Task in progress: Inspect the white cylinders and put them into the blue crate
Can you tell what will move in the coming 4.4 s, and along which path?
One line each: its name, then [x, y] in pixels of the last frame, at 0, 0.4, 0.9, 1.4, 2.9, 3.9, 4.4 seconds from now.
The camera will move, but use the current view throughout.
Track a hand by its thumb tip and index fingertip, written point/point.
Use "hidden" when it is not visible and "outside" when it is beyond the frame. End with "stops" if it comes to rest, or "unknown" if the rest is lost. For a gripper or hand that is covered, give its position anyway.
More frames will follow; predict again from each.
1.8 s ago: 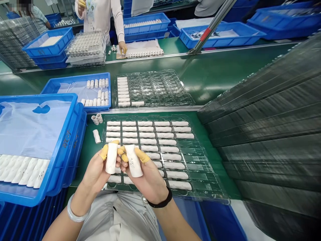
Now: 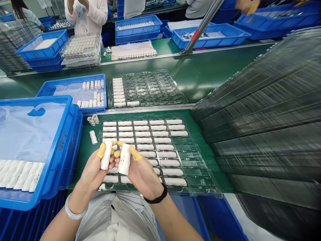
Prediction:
white cylinder: [106, 155] [107, 153] [108, 155] [112, 156] [115, 159] [117, 153] [129, 155]
white cylinder: [125, 159] [127, 159] [129, 161] [129, 159] [133, 159] [134, 156] [146, 156]
left hand: [107, 141]/[116, 147] [105, 141]/[115, 148] [108, 140]/[116, 146] [113, 143]/[121, 149] [112, 144]/[118, 153] [109, 140]/[123, 144] [115, 142]/[127, 146]
right hand: [128, 143]/[118, 144] [130, 145]/[121, 144] [129, 148]/[123, 153] [132, 146]/[119, 147] [131, 147]/[126, 153] [136, 150]/[130, 144] [146, 148]/[136, 144]

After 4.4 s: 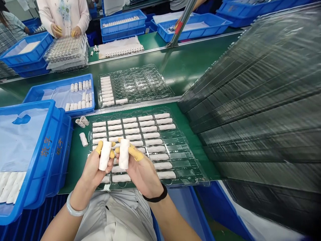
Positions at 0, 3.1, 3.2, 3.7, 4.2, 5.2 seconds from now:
white cylinder: [105, 155] hidden hidden [157, 132] stops
white cylinder: [124, 154] hidden hidden [160, 139] stops
white cylinder: hidden outside [7, 172] [88, 160] [92, 161] [94, 161]
white cylinder: hidden [5, 144] [29, 167] [100, 158] [103, 158] [108, 161]
left hand: [103, 142]/[115, 145] outside/[7, 143] [16, 161]/[34, 158] [91, 165]/[92, 153] [95, 163]/[96, 150] [90, 153]/[97, 148]

